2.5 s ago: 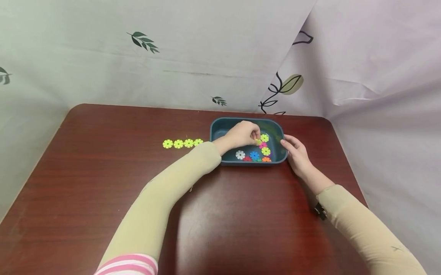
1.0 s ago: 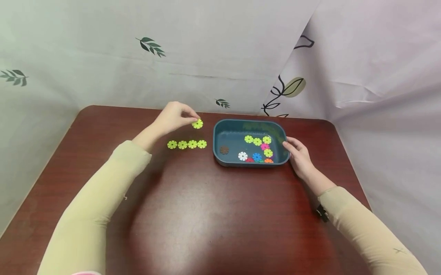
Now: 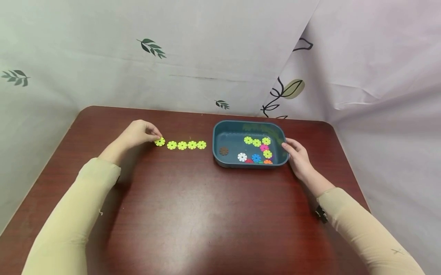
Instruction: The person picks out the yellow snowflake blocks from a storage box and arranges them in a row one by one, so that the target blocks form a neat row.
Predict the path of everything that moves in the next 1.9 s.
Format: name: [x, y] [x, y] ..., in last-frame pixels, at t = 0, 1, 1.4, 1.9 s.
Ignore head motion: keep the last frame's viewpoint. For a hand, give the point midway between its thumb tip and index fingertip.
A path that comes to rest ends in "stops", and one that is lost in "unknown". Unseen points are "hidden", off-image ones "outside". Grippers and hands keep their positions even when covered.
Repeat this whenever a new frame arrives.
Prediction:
left hand: [155, 138] [158, 141] [162, 134] [196, 125]

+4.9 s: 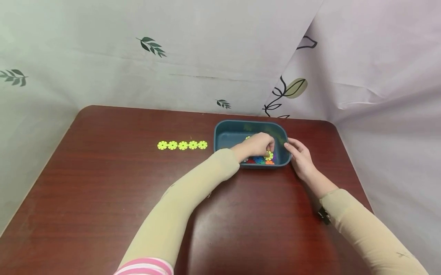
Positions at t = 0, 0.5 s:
yellow snowflake block: [269, 156] [265, 147]
left hand: [270, 155] [267, 146]

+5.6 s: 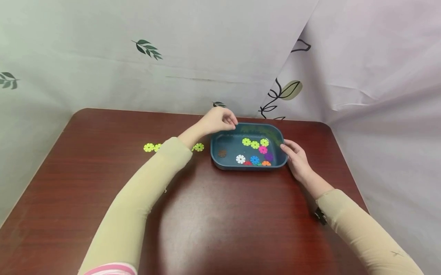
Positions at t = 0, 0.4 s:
left hand: [232, 126] [243, 135]

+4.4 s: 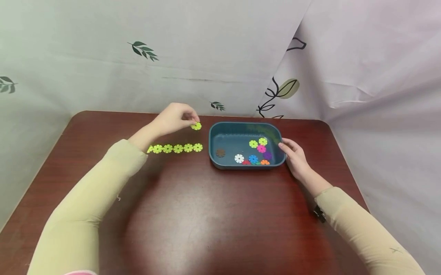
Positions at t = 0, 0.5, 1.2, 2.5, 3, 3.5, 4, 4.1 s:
yellow snowflake block: [196, 126] [165, 122] [132, 135] [137, 149] [137, 149] [137, 149] hidden hidden
left hand: [193, 122] [158, 118] [123, 131] [131, 146] [135, 138] [164, 128] [194, 120] [198, 119]

